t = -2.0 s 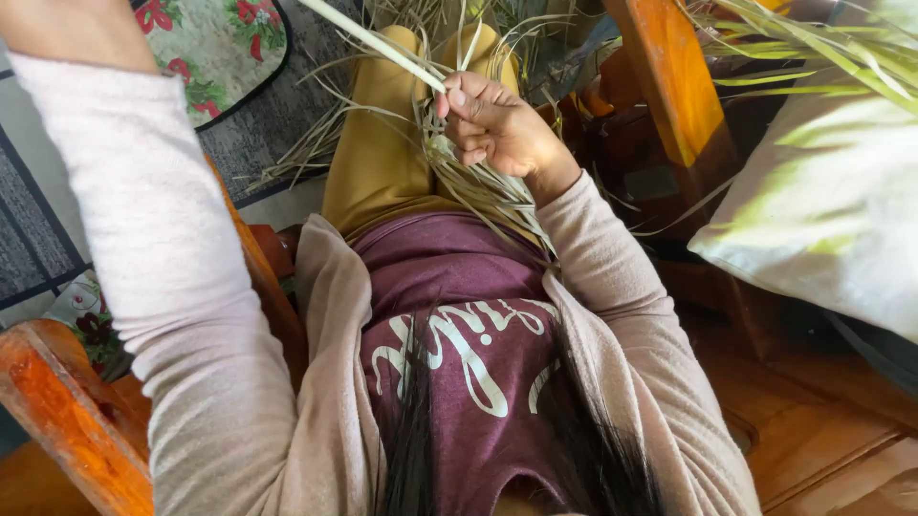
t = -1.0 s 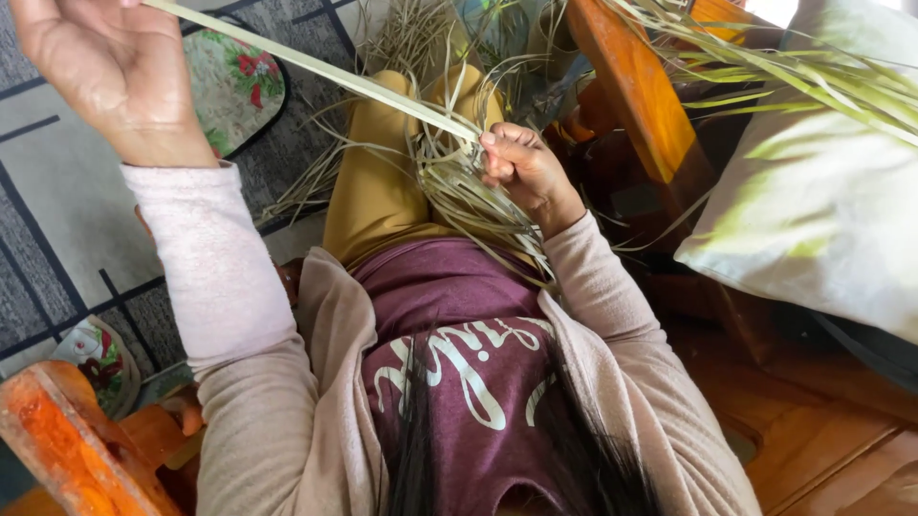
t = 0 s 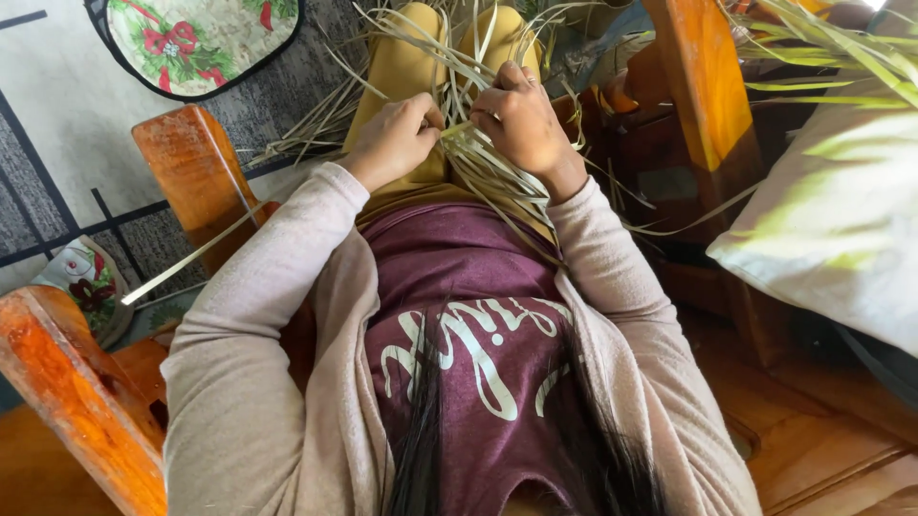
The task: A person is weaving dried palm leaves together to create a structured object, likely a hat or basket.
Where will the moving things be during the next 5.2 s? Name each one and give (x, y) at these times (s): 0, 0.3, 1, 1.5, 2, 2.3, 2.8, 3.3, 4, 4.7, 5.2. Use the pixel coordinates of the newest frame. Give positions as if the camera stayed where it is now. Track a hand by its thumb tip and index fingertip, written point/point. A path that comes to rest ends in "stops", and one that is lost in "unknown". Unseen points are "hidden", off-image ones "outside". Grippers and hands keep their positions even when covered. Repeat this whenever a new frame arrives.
partly woven palm leaf piece: (466, 146) (463, 145) (465, 129) (471, 140) (466, 137) (466, 140) (477, 127) (480, 120) (490, 134) stops
left hand: (437, 132)/(437, 131) (438, 133)/(437, 143) (450, 125)/(443, 120) (456, 127)/(453, 119) (443, 124)/(441, 119) (444, 127)/(447, 118) (458, 126)/(458, 124) (465, 124)/(460, 121) (467, 124)/(461, 134) (473, 116)/(465, 121) (469, 113)/(463, 120)
right hand: (475, 116)/(473, 110) (473, 121)/(470, 112) (435, 85)/(451, 94) (458, 95)/(474, 117) (446, 97)/(452, 97) (449, 115)/(455, 112) (455, 141)/(456, 130) (480, 134)/(486, 136) (480, 89)/(488, 91) (456, 87)/(466, 95) (476, 135)/(475, 135)

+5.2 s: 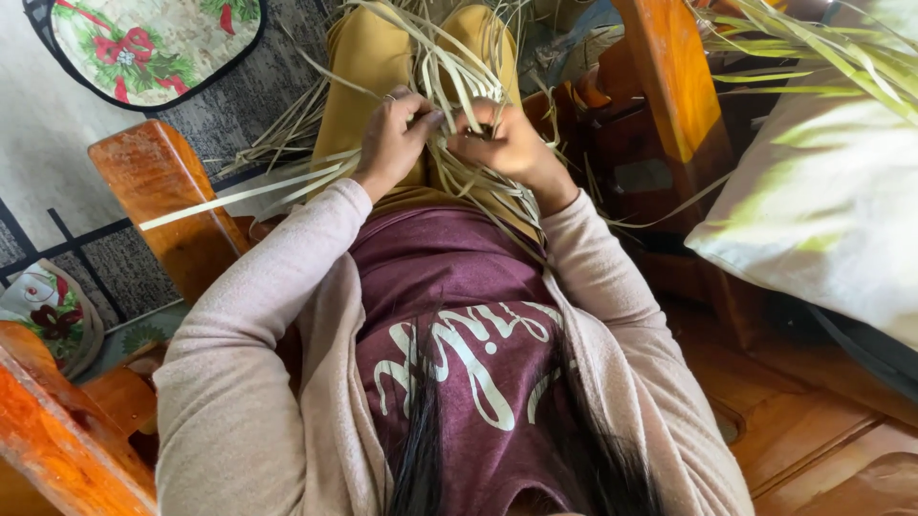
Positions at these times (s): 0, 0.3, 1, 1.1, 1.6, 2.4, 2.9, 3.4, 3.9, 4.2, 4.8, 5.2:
left hand: (443, 115)/(437, 123) (449, 117)/(438, 123) (459, 122)/(440, 133) (463, 120)/(449, 125) (457, 112)/(430, 134) (460, 111)/(447, 120) (468, 121)/(455, 123) (471, 119)/(463, 116) (469, 106)/(458, 105) (463, 108)/(450, 99) (458, 113)/(449, 104) (458, 114)/(451, 114)
right hand: (451, 139)/(450, 139) (491, 91)/(507, 98) (475, 67)/(466, 64) (471, 80)/(464, 76) (450, 110)/(468, 114) (464, 127)/(479, 128) (464, 104)/(465, 118) (469, 94)/(488, 102) (464, 113)/(473, 114) (460, 130)/(471, 132) (480, 124)/(501, 122) (494, 128)/(501, 130)

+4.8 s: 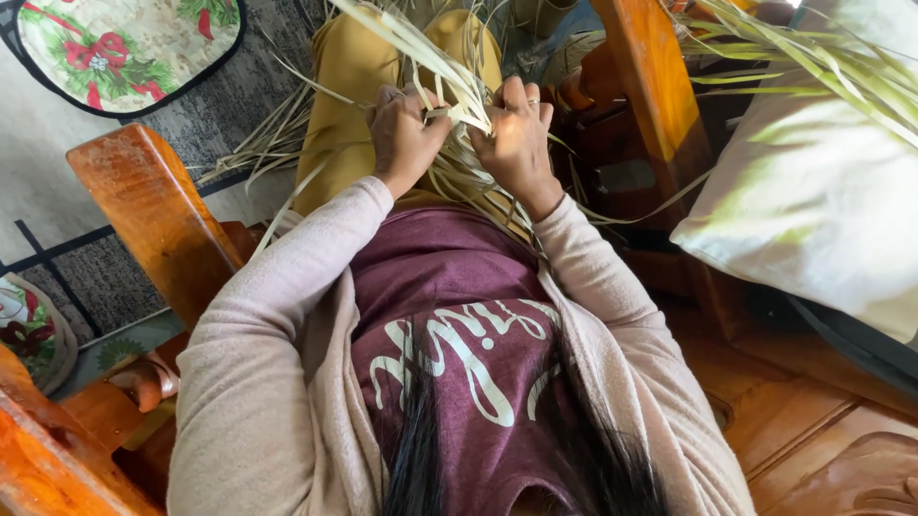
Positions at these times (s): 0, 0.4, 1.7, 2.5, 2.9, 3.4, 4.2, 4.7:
partly woven palm leaf piece: (459, 132) (457, 141) (458, 111) (465, 112) (463, 104) (459, 126) (450, 139) (458, 125)
left hand: (447, 116)/(438, 107) (446, 117)/(439, 118) outside/(446, 6) unknown
right hand: (469, 126)/(489, 125) (483, 130)/(489, 132) (497, 167)/(500, 135) (560, 190)/(607, 236) (548, 106)/(553, 101) (515, 155)/(526, 131) (447, 162)/(496, 101) (449, 148)/(499, 98)

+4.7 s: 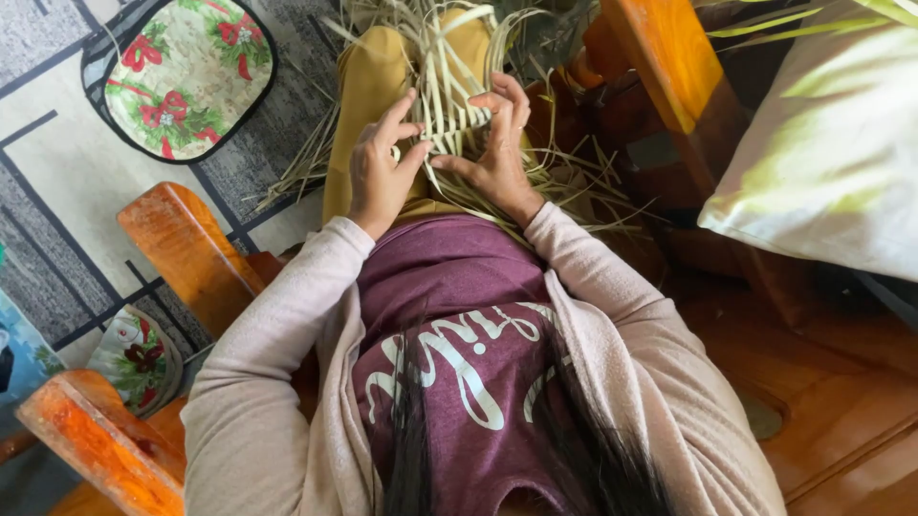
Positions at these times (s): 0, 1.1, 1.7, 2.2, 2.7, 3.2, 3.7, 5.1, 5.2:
long pale palm leaf strip: hidden hidden (601, 86) (338, 121) (298, 123) (297, 128) (304, 131) (427, 86) (435, 92)
left hand: (429, 143)/(411, 93) (414, 100)/(415, 70) (480, 140)/(515, 150) (297, 30)/(319, 49) (215, 19)/(251, 20) (181, 23)/(219, 21) (168, 31)/(199, 24) (409, 86)/(415, 64) (429, 96)/(427, 91)
right hand: (430, 161)/(472, 102) outside (474, 175)/(493, 187) (429, 248)/(424, 249) (456, 248)/(435, 258) (465, 251)/(450, 259) (469, 246)/(454, 254) (430, 94)/(436, 96) (437, 97)/(436, 96)

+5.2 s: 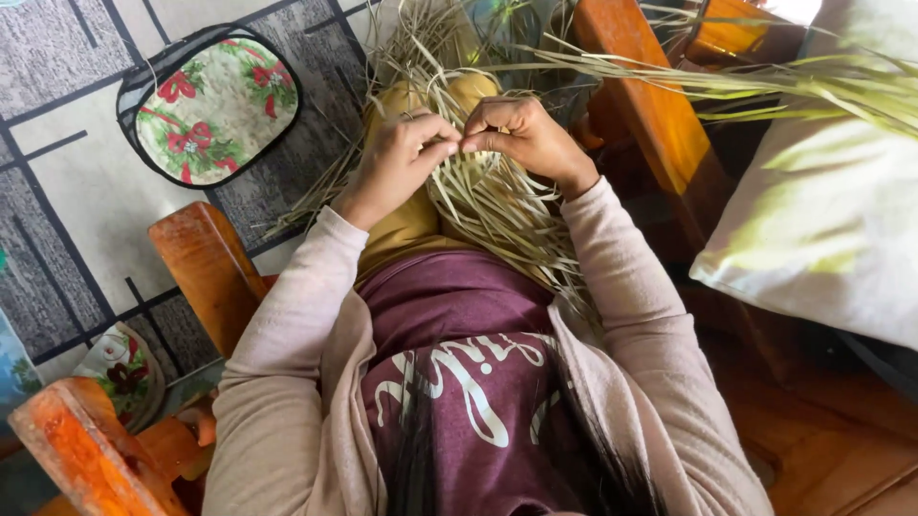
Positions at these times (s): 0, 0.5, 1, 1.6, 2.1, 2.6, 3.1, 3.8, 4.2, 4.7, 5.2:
partly woven palm leaf piece: (470, 163) (466, 170) (464, 174) (467, 181) (476, 187) (469, 177) (468, 178) (469, 177) (470, 178) (473, 180) (486, 180)
long pale palm leaf strip: (460, 142) (467, 153) (459, 156) (461, 165) hidden hidden hidden hidden hidden hidden hidden
left hand: (455, 145)/(453, 141) (441, 162)/(441, 158) (445, 155)/(443, 158) (459, 168)/(447, 168) (466, 167)/(457, 168) (457, 163)/(453, 161) (461, 160)/(459, 160) (465, 160)/(455, 164) (463, 160)/(451, 164) (467, 161)/(457, 162) (475, 164)/(465, 167)
right hand: (463, 147)/(461, 146) (494, 148)/(495, 143) (474, 151)/(482, 137) (473, 160)/(500, 155) (462, 152)/(463, 154) (464, 183)/(471, 186) (470, 187)/(475, 192) (471, 179)/(483, 177) (473, 177)/(485, 166) (469, 175)/(471, 171) (470, 137)/(468, 130)

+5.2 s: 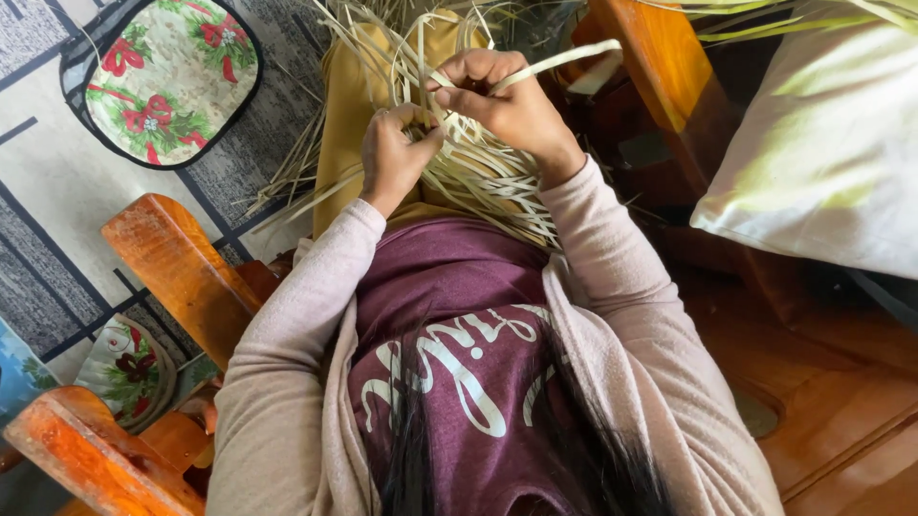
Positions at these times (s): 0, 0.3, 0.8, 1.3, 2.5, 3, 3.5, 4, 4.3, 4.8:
partly woven palm leaf piece: (465, 140) (448, 129) (459, 137) (465, 145) (469, 141) (463, 148) (469, 145) (464, 152) (471, 154) (469, 137)
left hand: (447, 127)/(437, 131) (423, 100)/(402, 83) (448, 129)/(433, 124) (458, 142)/(440, 134) (455, 125)/(440, 120) (455, 119)/(429, 119) (441, 116)/(435, 123) (441, 120)/(428, 125) (465, 127)/(451, 120) (461, 122)/(429, 144)
right hand: (434, 98)/(430, 91) (446, 107)/(448, 108) (445, 109)/(448, 108) (440, 98)/(444, 105) (442, 101)/(452, 100) (443, 122)/(451, 124) (462, 93)/(476, 93) (451, 141)/(463, 145) (446, 135)/(451, 139) (445, 94)/(468, 104)

